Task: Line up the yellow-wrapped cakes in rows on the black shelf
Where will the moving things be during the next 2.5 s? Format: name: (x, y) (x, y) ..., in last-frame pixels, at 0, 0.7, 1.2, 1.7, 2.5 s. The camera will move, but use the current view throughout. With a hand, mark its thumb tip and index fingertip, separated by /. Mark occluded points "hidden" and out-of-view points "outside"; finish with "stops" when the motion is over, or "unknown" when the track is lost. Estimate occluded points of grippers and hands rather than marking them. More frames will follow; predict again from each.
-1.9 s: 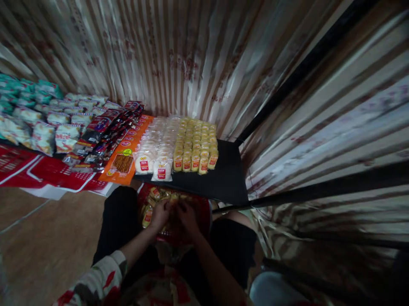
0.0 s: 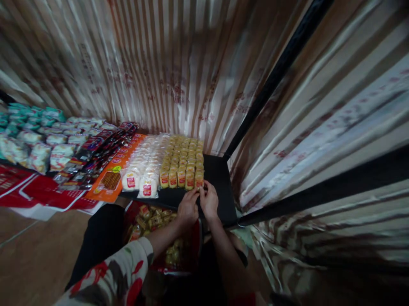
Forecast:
yellow-wrapped cake: hidden hidden hidden (160, 219) (183, 223)
left hand: (193, 207)/(201, 196) (145, 215)/(146, 207) (147, 212)/(150, 214) (153, 223)/(158, 217) (179, 231)/(182, 225)
right hand: (202, 187)/(203, 182) (152, 226)/(148, 222) unknown

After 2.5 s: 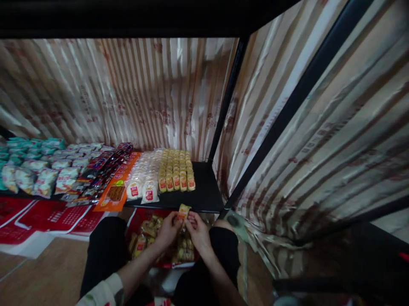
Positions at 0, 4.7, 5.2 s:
yellow-wrapped cake: (183, 213) (194, 156) (194, 156)
yellow-wrapped cake: hidden (156, 236) (170, 222)
left hand: (181, 220)/(183, 216) (150, 236)/(147, 228) (169, 229)/(166, 222)
right hand: (186, 219)/(185, 215) (158, 234)/(159, 233) (177, 217)/(177, 215)

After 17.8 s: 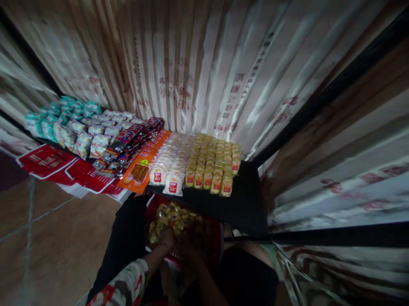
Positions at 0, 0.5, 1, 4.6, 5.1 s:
yellow-wrapped cake: hidden (180, 227) (216, 215) (235, 169) (235, 169)
left hand: (171, 237)/(173, 233) (175, 233)/(177, 226) (210, 219)/(212, 210) unknown

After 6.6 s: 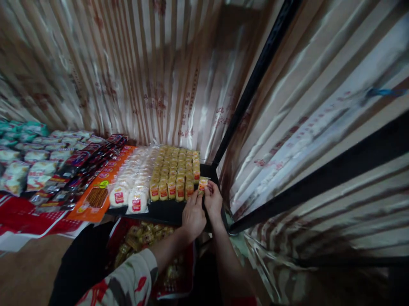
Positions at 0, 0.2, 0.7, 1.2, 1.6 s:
left hand: (199, 210)/(202, 194) (196, 210)/(200, 194) (194, 209)/(199, 197) (195, 213)/(199, 204) (164, 251)/(172, 247)
right hand: (206, 187)/(207, 182) (203, 183)/(202, 179) (199, 186)/(201, 186) (202, 187)/(202, 185) (187, 230)/(183, 229)

